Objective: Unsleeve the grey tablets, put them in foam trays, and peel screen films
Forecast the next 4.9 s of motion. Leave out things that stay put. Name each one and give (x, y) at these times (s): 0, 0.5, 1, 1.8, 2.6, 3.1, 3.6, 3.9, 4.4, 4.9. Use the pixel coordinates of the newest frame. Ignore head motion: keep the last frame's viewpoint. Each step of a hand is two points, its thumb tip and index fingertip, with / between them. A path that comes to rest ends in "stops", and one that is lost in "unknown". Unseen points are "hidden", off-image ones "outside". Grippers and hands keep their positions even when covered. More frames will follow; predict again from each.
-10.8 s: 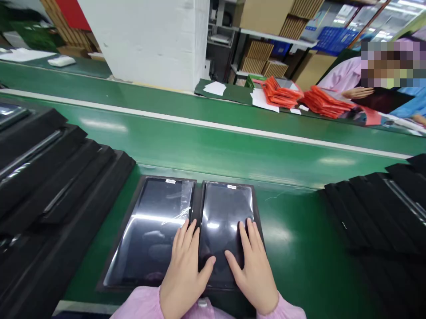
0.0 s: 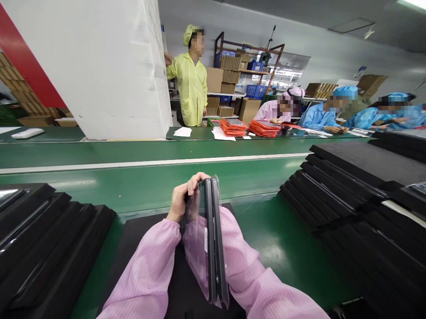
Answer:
grey tablet: (201, 239) (183, 239) (182, 249) (191, 243) (189, 250) (183, 252) (192, 251) (191, 252) (188, 250) (187, 256)
grey tablet: (217, 239) (193, 240) (193, 246) (203, 241) (202, 248) (193, 250) (204, 249) (201, 250) (198, 249) (197, 254)

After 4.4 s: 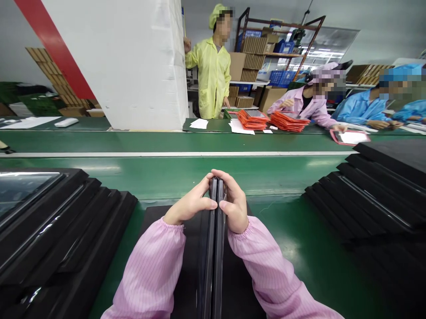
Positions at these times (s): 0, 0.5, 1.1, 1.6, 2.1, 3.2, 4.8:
grey tablet: (208, 251) (209, 259) (208, 260) (213, 262) (216, 267) (213, 232) (205, 245)
grey tablet: (219, 251) (221, 259) (219, 261) (225, 262) (228, 267) (223, 228) (217, 243)
left hand: (219, 203)/(223, 177) (216, 238)/(218, 182) (217, 236)/(226, 193) (216, 223)/(230, 200) (223, 224)/(233, 206) (189, 171)/(200, 189) unknown
right hand: (218, 201)/(213, 172) (219, 239)/(213, 179) (218, 234)/(209, 190) (225, 220)/(214, 195) (228, 223)/(223, 198) (264, 194)/(235, 192) (208, 197)/(199, 179)

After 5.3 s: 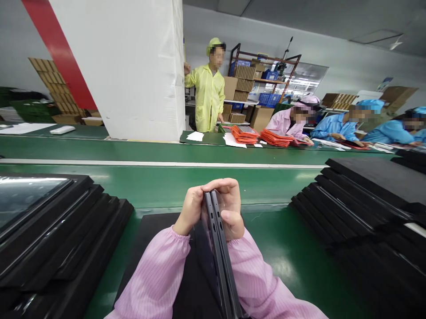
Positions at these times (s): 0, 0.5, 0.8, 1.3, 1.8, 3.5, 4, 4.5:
grey tablet: (214, 255) (219, 253) (226, 236) (180, 245) hidden hidden hidden hidden
grey tablet: (225, 253) (232, 251) (243, 231) (188, 249) (203, 253) hidden (187, 256) (199, 257)
clear plastic sleeve: hidden hidden hidden (188, 249) (202, 253) (127, 283) (186, 255) (199, 257)
left hand: (201, 188)/(212, 199) (206, 190)/(213, 203) (211, 188)/(208, 201) unknown
right hand: (220, 212)/(222, 186) (226, 209)/(227, 185) (234, 199)/(230, 178) (206, 220)/(206, 224) (216, 237)/(213, 241) outside (231, 246)/(226, 244) (223, 274)/(221, 269)

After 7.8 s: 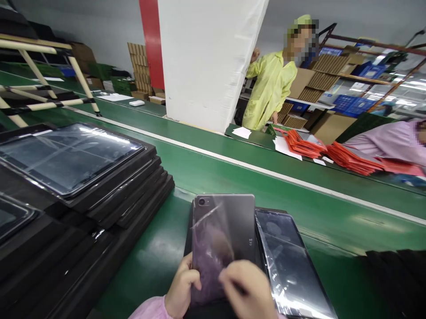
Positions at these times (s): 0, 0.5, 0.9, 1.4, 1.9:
grey tablet: (223, 248) (221, 245) (222, 246) (223, 245) (261, 256)
left hand: (197, 285)/(203, 261) (197, 279)/(201, 254) (201, 270)/(204, 239) (200, 271)/(201, 241) (206, 257)/(209, 234)

